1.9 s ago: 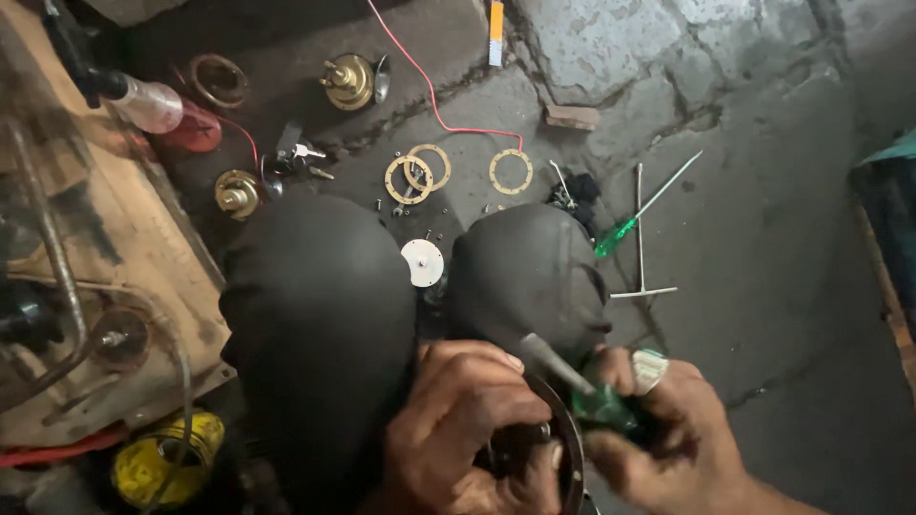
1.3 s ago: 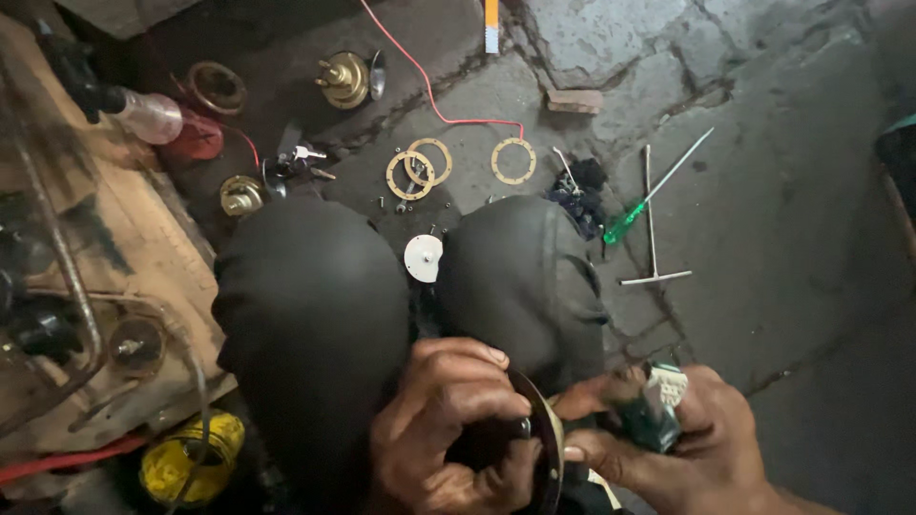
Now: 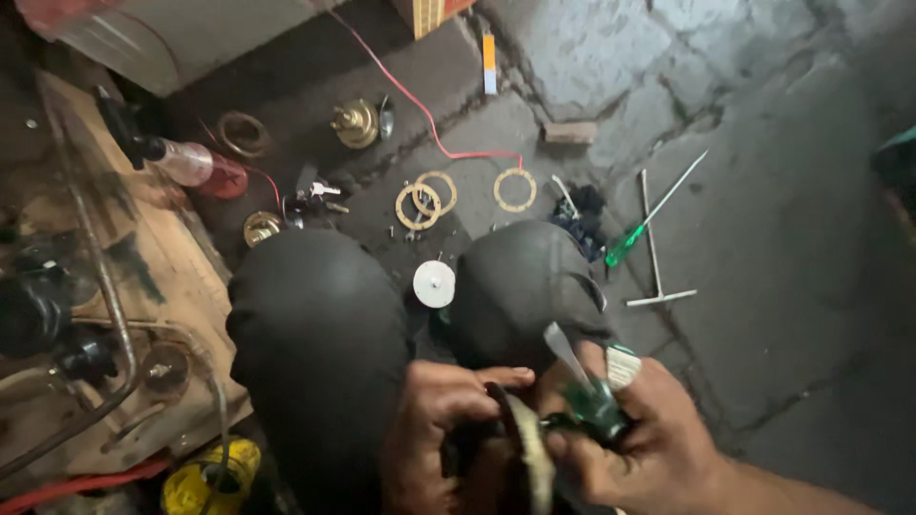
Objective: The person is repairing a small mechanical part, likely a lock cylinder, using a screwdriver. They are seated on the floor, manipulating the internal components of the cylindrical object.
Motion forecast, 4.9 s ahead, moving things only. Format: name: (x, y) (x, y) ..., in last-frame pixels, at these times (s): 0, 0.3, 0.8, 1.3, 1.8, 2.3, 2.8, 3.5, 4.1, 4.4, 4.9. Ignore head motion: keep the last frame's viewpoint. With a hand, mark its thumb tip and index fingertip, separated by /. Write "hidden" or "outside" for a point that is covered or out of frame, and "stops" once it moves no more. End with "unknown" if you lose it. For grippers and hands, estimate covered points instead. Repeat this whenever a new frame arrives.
round metal horn housing: (521, 449) (485, 432) (499, 434) (520, 446) (465, 448) (472, 440) (491, 475) hidden hidden hidden hidden
short green-handled flat screwdriver: (587, 389) (543, 391) (608, 363) (619, 361) (622, 356) (659, 342) (620, 417) (598, 468) (675, 333) (707, 277) (757, 191)
small metal screw: (551, 421) hidden hidden hidden (587, 419) (614, 391) (548, 449) (531, 474) (610, 337) (641, 284) (685, 207)
left hand: (529, 440)/(491, 406) (460, 411)/(464, 385) (478, 408)/(473, 395) (498, 428)/(483, 408) (469, 421)/(447, 398) (491, 416)/(432, 381) (482, 479)/(485, 438) (525, 475)/(515, 463) unknown
right hand: (565, 428)/(561, 418) (532, 404)/(529, 360) (560, 409)/(562, 400) (570, 416)/(575, 398) (601, 415)/(587, 410) (626, 394)/(612, 381) (569, 450)/(562, 425) (540, 483)/(546, 467) unknown

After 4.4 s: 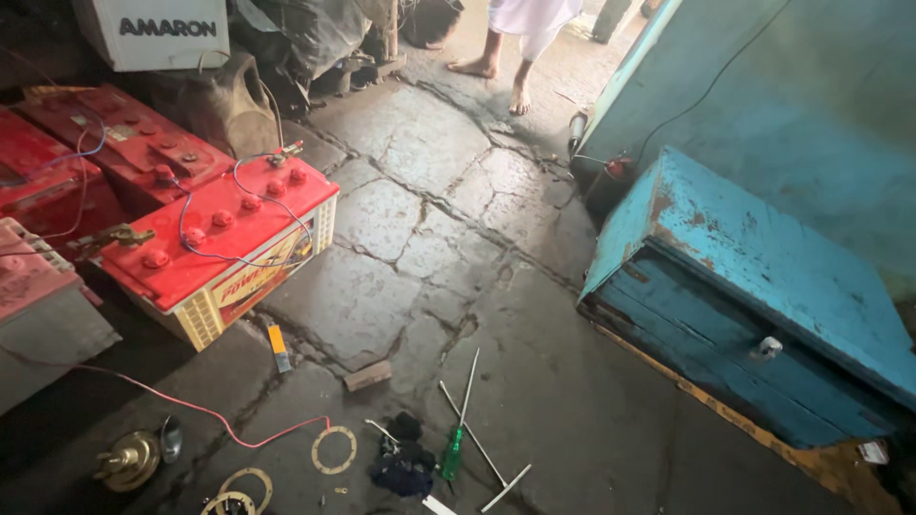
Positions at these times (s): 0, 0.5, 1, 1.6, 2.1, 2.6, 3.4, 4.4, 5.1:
short green-handled flat screwdriver: (482, 428) (484, 346) (456, 410) (461, 435) (468, 436) (470, 446) (386, 437) (379, 444) (339, 401)
small metal screw: (443, 460) (452, 378) (437, 439) (441, 462) (448, 465) (451, 475) (359, 456) (361, 464) (325, 428)
left hand: (343, 457)/(342, 443) (262, 423)/(270, 414) (331, 472)/(331, 461) (333, 478)/(332, 466) (334, 491)/(335, 470) (329, 489)/(335, 479) (340, 452)/(346, 454) (329, 455)/(338, 457) (311, 437)/(312, 431)

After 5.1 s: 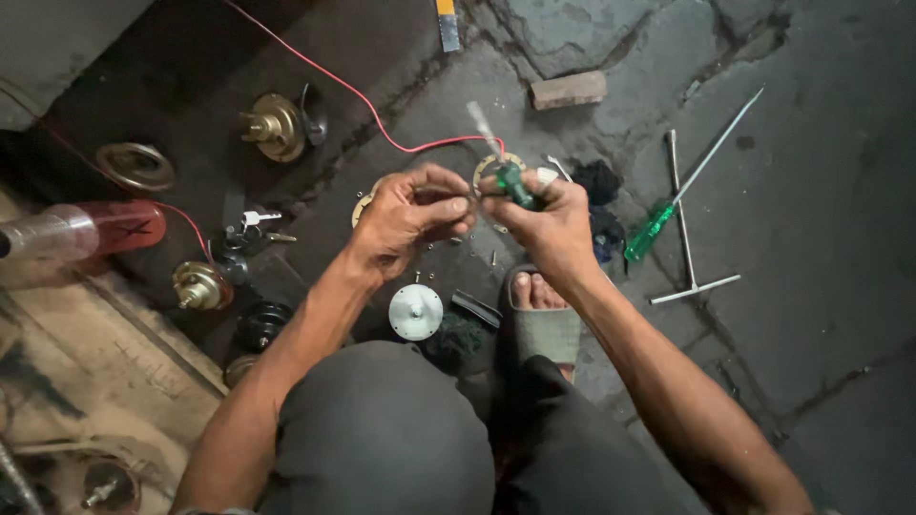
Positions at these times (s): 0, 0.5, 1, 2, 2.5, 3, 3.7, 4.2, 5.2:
short green-handled flat screwdriver: (504, 166) (465, 211) (448, 238) (488, 209) (554, 226) (559, 218) (523, 207) (517, 207) (527, 207)
small metal screw: (478, 199) hidden hidden (468, 231) (527, 244) (525, 235) (497, 223) (497, 222) (498, 235)
left hand: (459, 207)/(461, 196) (414, 215)/(424, 209) (409, 233)/(420, 222) (440, 244)/(445, 235) (466, 233)/(468, 224) (470, 211)/(475, 206) (484, 221)/(492, 218) (487, 220)/(492, 213) (492, 235)/(496, 227)
right hand: (489, 206)/(487, 193) (475, 234)/(480, 219) (461, 253)/(452, 228) (476, 231)/(482, 229) (539, 247)/(537, 244) (538, 239)/(540, 234) (508, 222)/(511, 223) (511, 228)/(508, 222) (505, 234)/(511, 228)

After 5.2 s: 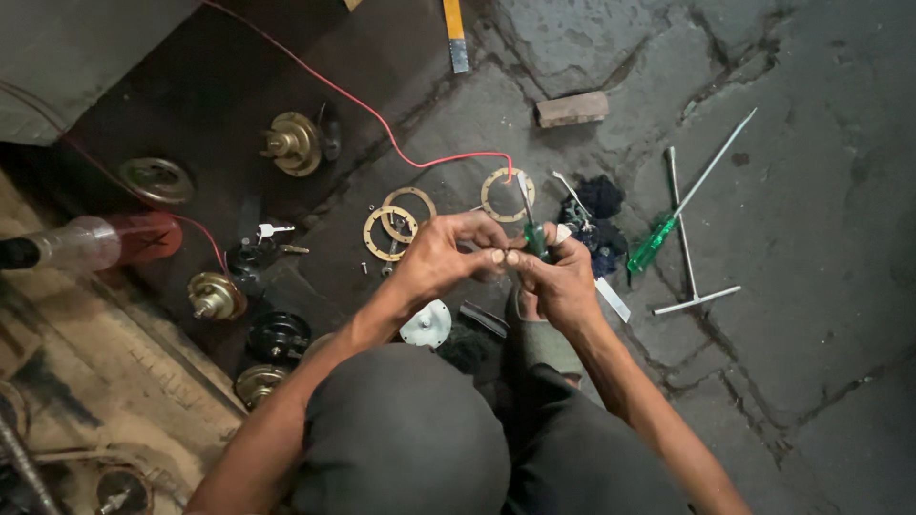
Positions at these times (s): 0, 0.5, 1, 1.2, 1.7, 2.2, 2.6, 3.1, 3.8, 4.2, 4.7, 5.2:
short green-handled flat screwdriver: (532, 229) (519, 164) (618, 338) (674, 437) outside outside outside outside outside outside outside outside
small metal screw: (505, 255) hidden hidden hidden outside outside outside outside outside outside outside hidden
left hand: (500, 255)/(504, 246) (492, 187)/(477, 169) unknown
right hand: (512, 254)/(518, 248) (506, 195)/(510, 191) (708, 514)/(704, 497) outside outside outside outside outside outside outside outside outside

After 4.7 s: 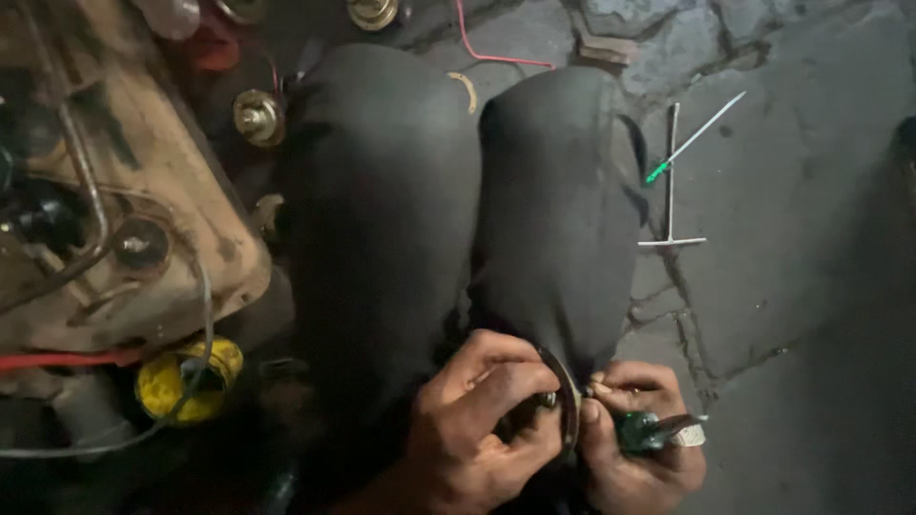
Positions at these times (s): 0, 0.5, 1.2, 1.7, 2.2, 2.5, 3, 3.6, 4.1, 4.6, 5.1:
round metal horn housing: (555, 403) (577, 393) (599, 344) (508, 328) (478, 319) (472, 320) (500, 330) (524, 325) (518, 312) (520, 363) (504, 362)
short green-handled flat screwdriver: (653, 431) (655, 339) (692, 298) (464, 430) (550, 391) (479, 467) (693, 254) (657, 373) (598, 290) (566, 494) (671, 430)
left hand: (555, 400)/(550, 378) (591, 370)/(576, 350) (624, 366)/(603, 312) (427, 280)/(531, 230) (420, 261)/(509, 230) (417, 265)/(502, 241) (440, 253)/(526, 255) (430, 213)/(474, 239) (453, 230)/(510, 246) (410, 224)/(466, 238) (413, 264)/(505, 236)
right hand: (585, 397)/(606, 383) (603, 365)/(583, 340) (655, 369)/(636, 310) (542, 408)/(547, 375) (513, 377)/(520, 319) (499, 398)/(455, 338) (609, 283)/(651, 247) (605, 297)/(650, 278) (588, 303)/(611, 269) (557, 401)/(580, 395) (595, 401)/(589, 359)

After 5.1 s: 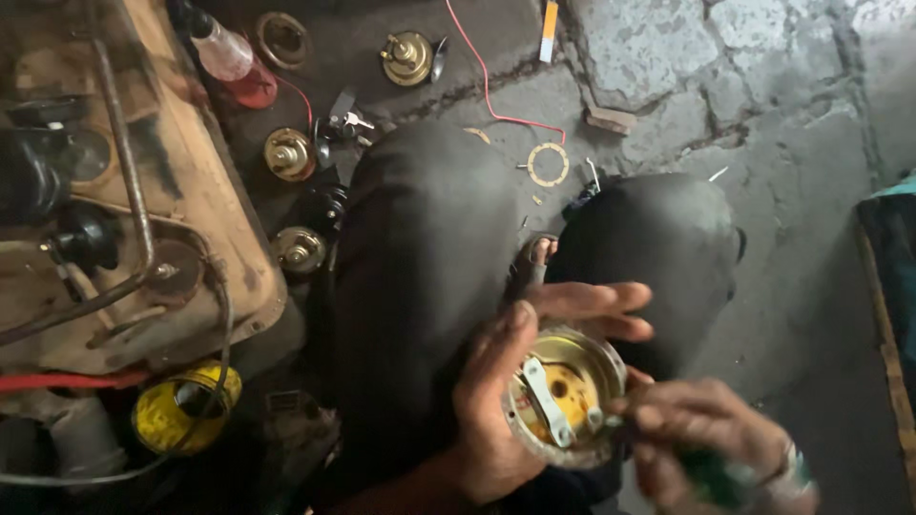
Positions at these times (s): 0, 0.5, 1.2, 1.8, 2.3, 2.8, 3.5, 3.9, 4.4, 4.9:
round metal horn housing: (565, 398) (576, 403) (595, 426) (597, 433) (603, 427) (587, 452) (680, 425) (597, 439) (554, 504) (554, 504)
short green-handled flat screwdriver: (701, 466) (639, 339) (664, 419) (660, 448) (711, 466) (672, 449) (638, 492) (622, 514) outside (591, 316)
small coil spring with green washer: hidden hidden hidden hidden hidden (535, 424) (527, 376) (536, 398) (546, 426) (518, 437)
left hand: (516, 310)/(602, 296) (538, 316)/(619, 309) (572, 330)/(637, 355) (579, 350)/(636, 369) (554, 342)/(603, 336) (508, 330)/(567, 348) (505, 335)/(574, 319) (536, 371)/(591, 374) (512, 387)/(585, 383) (462, 400)/(542, 373)
right hand: (629, 436)/(631, 399) (618, 379)/(651, 314) (700, 467)/(679, 410) (691, 490)/(699, 439) (660, 487)/(696, 441) (605, 462)/(607, 417) (678, 418)/(684, 388) (628, 471)/(624, 442) outside/(602, 470) (615, 376)/(645, 347)

